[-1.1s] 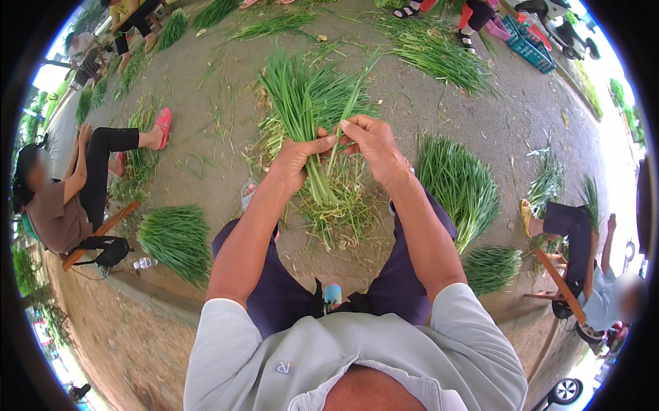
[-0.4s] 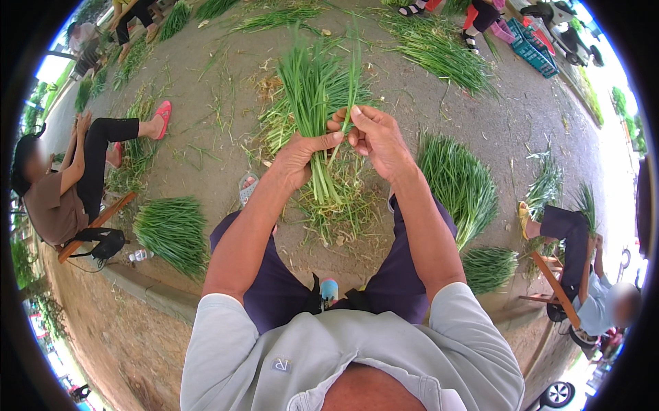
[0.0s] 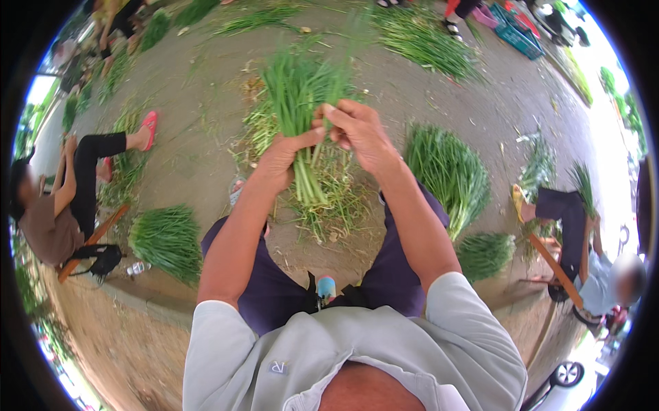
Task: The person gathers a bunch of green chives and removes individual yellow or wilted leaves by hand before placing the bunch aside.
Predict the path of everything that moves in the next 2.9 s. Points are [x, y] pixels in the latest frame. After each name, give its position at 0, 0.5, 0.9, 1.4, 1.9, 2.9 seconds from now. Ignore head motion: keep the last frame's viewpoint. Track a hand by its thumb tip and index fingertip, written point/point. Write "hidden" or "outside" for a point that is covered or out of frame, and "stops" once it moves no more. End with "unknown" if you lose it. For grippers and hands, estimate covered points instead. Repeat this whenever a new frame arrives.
bunch of green chives: [295, 115] [301, 124] [317, 124] [313, 121] [306, 124] [312, 129]
single green chive stalk: [334, 95] [331, 88] [359, 78] [429, 80] hidden hidden
left hand: [321, 130]/[317, 126] [314, 126]/[317, 133] [325, 137]/[325, 144] [323, 128]/[320, 137] [317, 127]/[315, 136] [323, 131]/[321, 140]
right hand: [327, 107]/[321, 116] [317, 110]/[317, 124] [342, 92]/[339, 104] [413, 90]/[408, 98] [475, 183]/[477, 192] [418, 201]/[426, 198]

